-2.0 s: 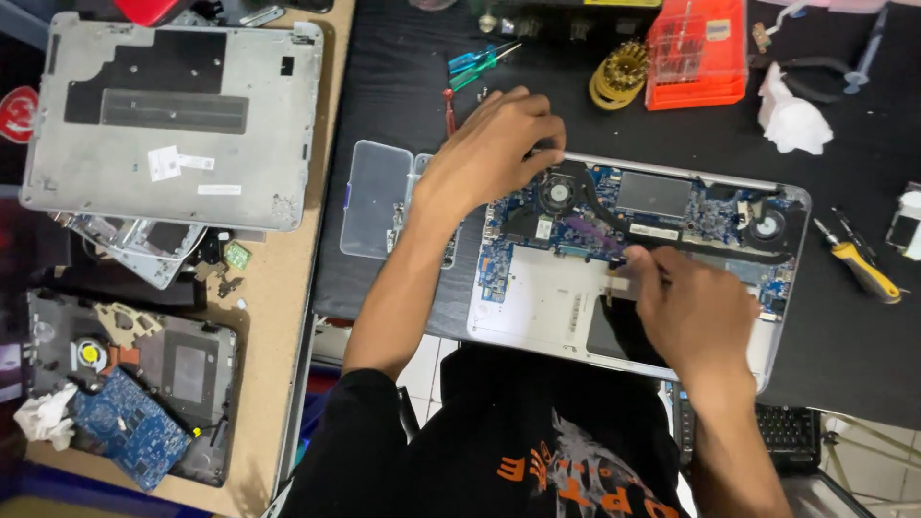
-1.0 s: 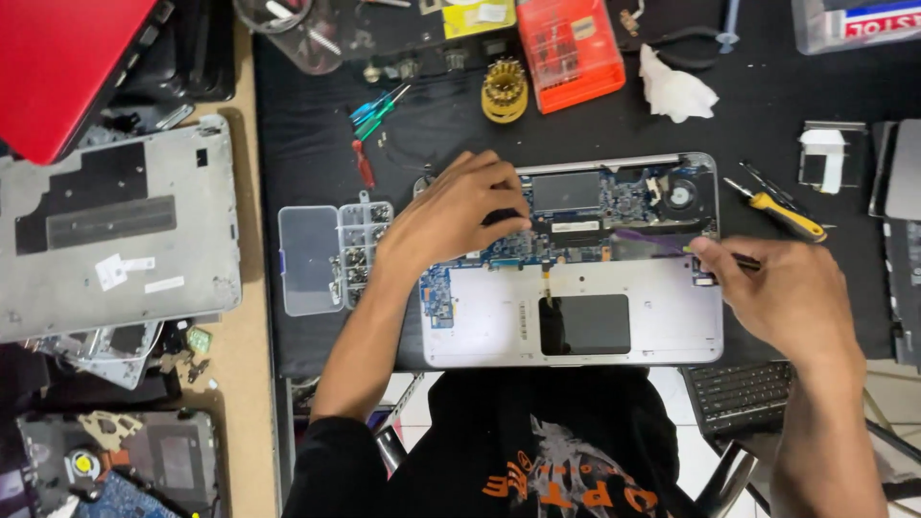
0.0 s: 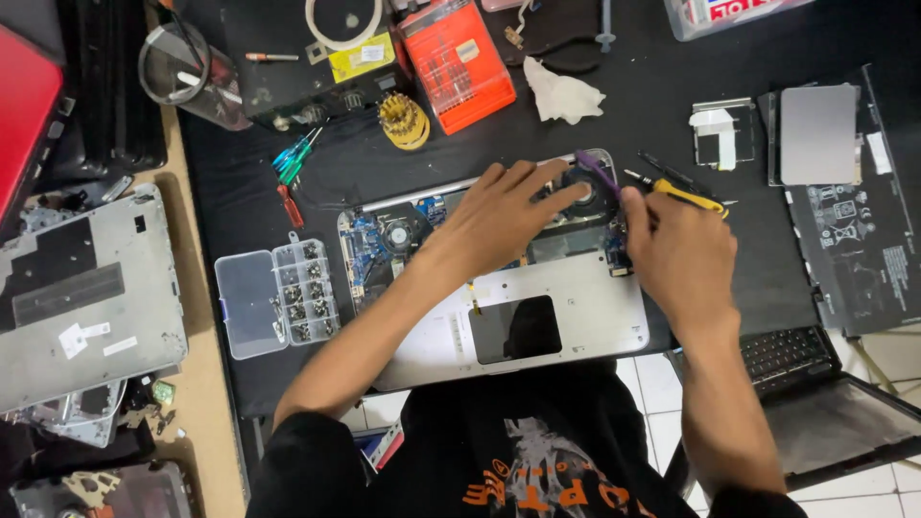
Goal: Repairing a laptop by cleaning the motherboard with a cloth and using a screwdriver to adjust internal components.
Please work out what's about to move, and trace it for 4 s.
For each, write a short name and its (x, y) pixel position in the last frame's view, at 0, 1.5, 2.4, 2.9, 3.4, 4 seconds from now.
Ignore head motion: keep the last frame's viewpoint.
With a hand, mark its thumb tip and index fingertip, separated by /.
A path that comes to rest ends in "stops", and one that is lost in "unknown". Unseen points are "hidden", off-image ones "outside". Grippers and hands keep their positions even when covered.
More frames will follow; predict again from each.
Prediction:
purple toothbrush: (619, 194) (711, 281) (685, 230) stops
yellow and black screwdriver: (679, 194) (679, 194) (679, 194) (705, 141) (494, 156) (469, 183)
left hand: (509, 224)/(583, 186) (552, 202)/(552, 195) (535, 184)/(535, 179) (442, 180)/(445, 169) (461, 217)/(462, 209) (433, 213)/(446, 214)
right hand: (630, 195)/(646, 230) (724, 302)/(734, 310) (701, 202)/(719, 177) (732, 165)/(764, 157) (506, 113)/(514, 101) (478, 159)/(493, 138)

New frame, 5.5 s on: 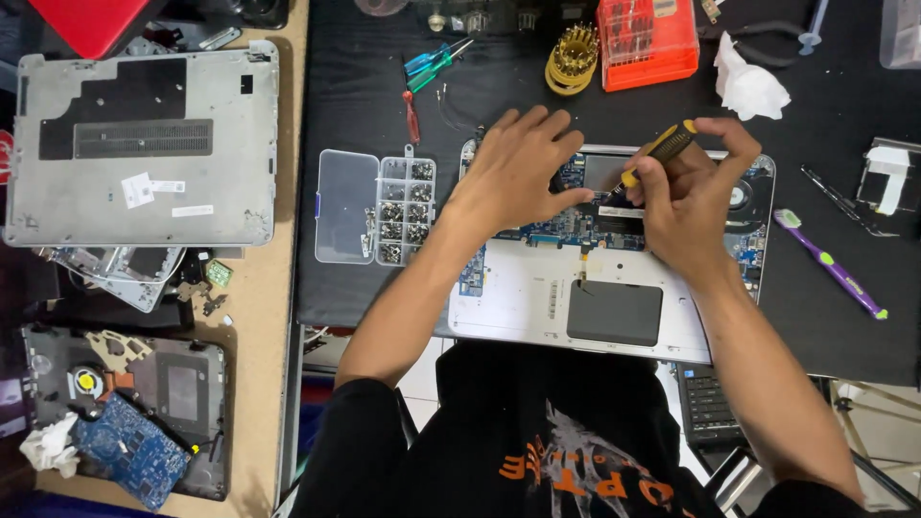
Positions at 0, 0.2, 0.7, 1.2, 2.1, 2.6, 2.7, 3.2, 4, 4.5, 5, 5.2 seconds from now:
yellow and black screwdriver: (649, 157) (644, 161) (643, 164) (628, 187) (618, 202) (622, 192) stops
left hand: (588, 195)/(570, 146) (588, 197)/(568, 151) (579, 201)/(561, 163) (579, 203)/(554, 169) (578, 205)/(554, 170) (578, 202)/(558, 165) (577, 201)/(560, 164) (576, 202)/(557, 168) (625, 217)/(635, 178) (623, 214)/(619, 195) (626, 209)/(615, 195) (629, 216)/(619, 187)
right hand: (642, 157)/(690, 141) (636, 164)/(683, 142) (633, 165)/(687, 135) (606, 189)/(649, 174) (592, 195)/(622, 202) (620, 198)/(635, 180) (635, 192)/(636, 175) (609, 203)/(629, 183) (620, 205)/(627, 177) (623, 196)/(637, 170) (634, 194)/(636, 175) (619, 201)/(631, 179)

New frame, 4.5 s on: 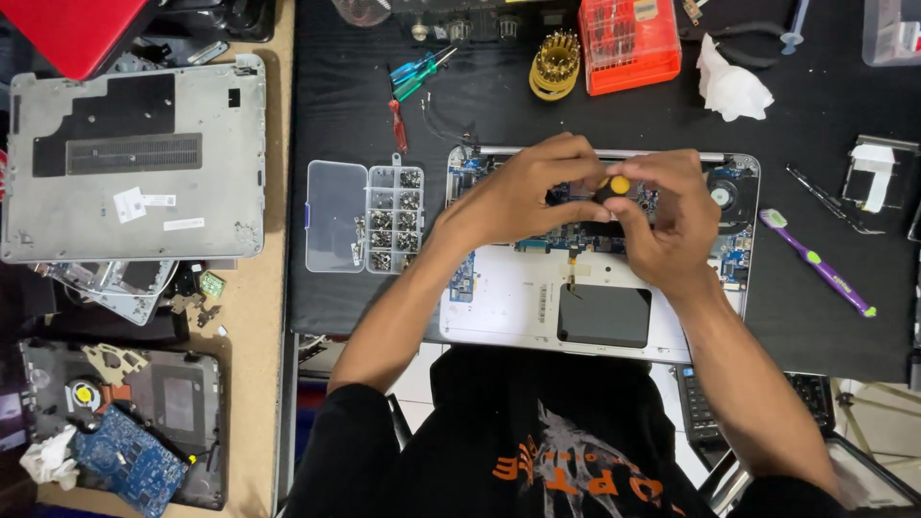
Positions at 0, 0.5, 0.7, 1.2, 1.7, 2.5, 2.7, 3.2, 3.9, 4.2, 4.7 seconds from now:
right hand: (607, 199)/(621, 173) (617, 196)/(619, 178) (603, 204)/(614, 181) (613, 206)/(615, 184) (629, 197)/(636, 178) (618, 197)/(620, 175) (608, 205)/(617, 180) (619, 197)/(622, 178) (603, 203)/(609, 179) stops

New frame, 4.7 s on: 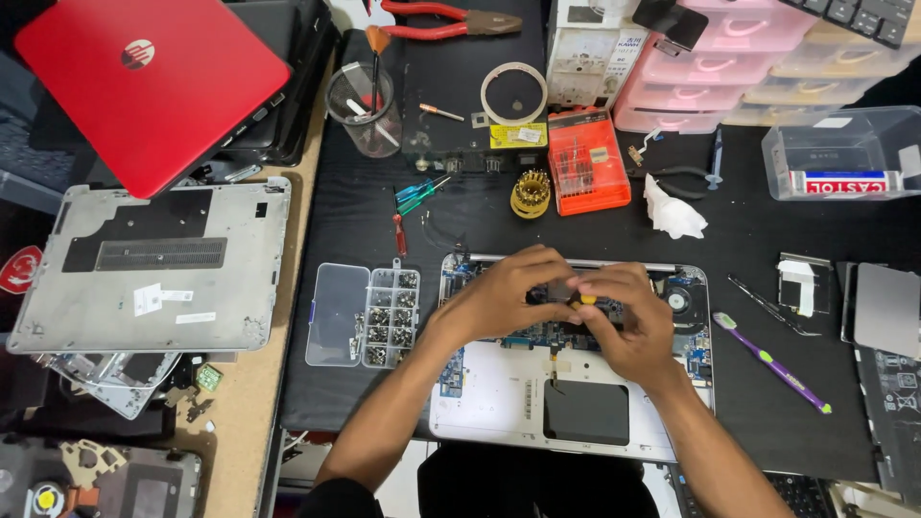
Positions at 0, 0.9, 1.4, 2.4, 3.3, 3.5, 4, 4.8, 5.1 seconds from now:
yellow and black screwdriver: (583, 299) (618, 277) (634, 273) (576, 295) (657, 293) (655, 295) (650, 299) (634, 297) (626, 298)
left hand: (581, 318)/(581, 291) (562, 312)/(557, 300) (570, 298)/(566, 296) (403, 297)/(376, 290) (579, 308)/(584, 317) (578, 304)/(581, 315) (574, 308)/(583, 315) stops
right hand: (577, 306)/(577, 287) (623, 276)/(645, 236) (641, 274)/(671, 237) (568, 297)/(607, 280) (637, 299)/(700, 281) (636, 297)/(696, 281) (631, 300)/(685, 288) (614, 301)/(650, 289) (610, 303)/(635, 284)

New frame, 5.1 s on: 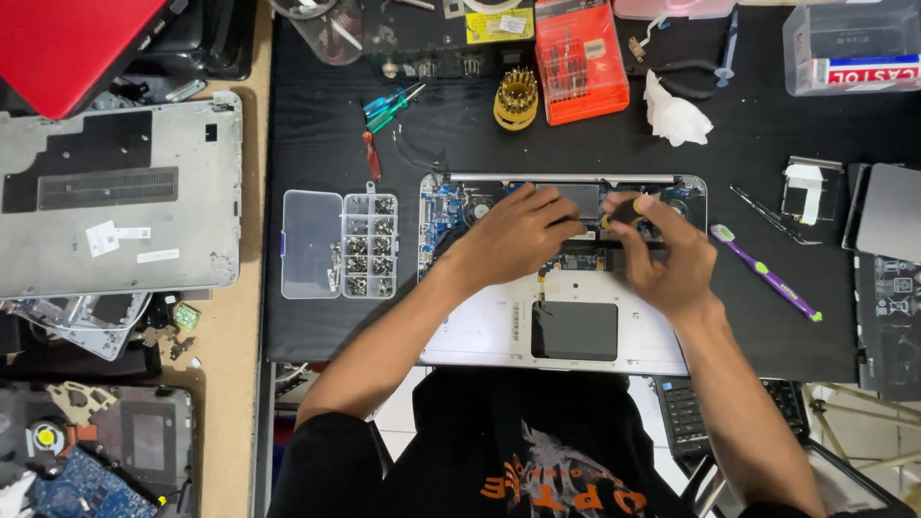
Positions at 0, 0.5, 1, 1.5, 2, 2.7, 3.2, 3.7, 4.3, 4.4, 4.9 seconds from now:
yellow and black screwdriver: (622, 213) (639, 221) (624, 216) (618, 216) (616, 211) (639, 206) (632, 208) stops
right hand: (604, 220)/(632, 197) (615, 228)/(655, 210) (623, 220)/(615, 194) (618, 219)/(627, 196) (616, 214)/(619, 201) (657, 207)/(643, 192) (648, 212)/(634, 191) (665, 207)/(649, 182) (664, 196)/(645, 188) (668, 193)/(626, 202) (663, 191)/(625, 197)

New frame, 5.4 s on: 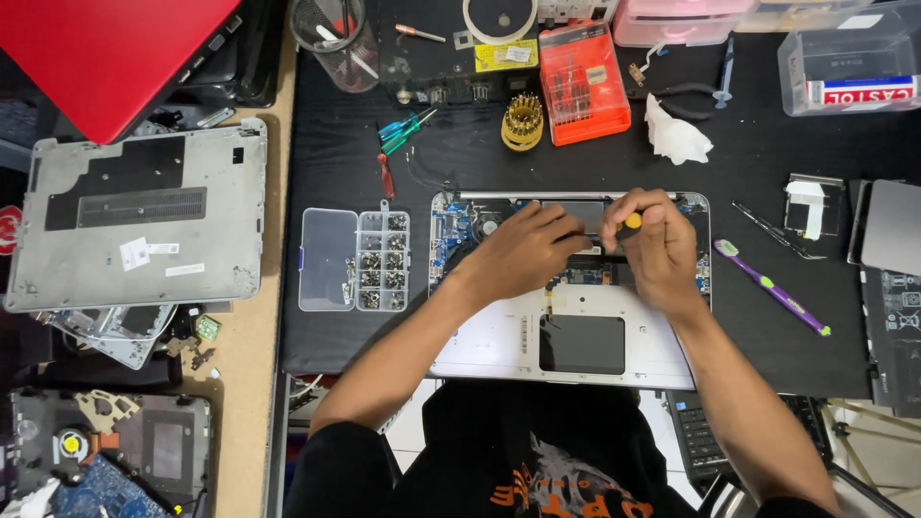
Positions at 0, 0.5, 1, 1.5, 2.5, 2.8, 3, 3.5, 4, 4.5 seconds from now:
yellow and black screwdriver: (626, 226) (629, 222) (633, 216) (656, 215) (648, 218) (643, 217) (633, 225) (633, 223) (633, 224) (638, 217)
right hand: (658, 212)/(620, 220) (665, 211)/(622, 213) (657, 207)/(646, 196) (703, 198)/(658, 204) (695, 200)/(649, 207) (676, 213)/(654, 198) (661, 214)/(651, 208) (658, 212)/(656, 205) (667, 213)/(640, 209) (677, 208)/(653, 198)

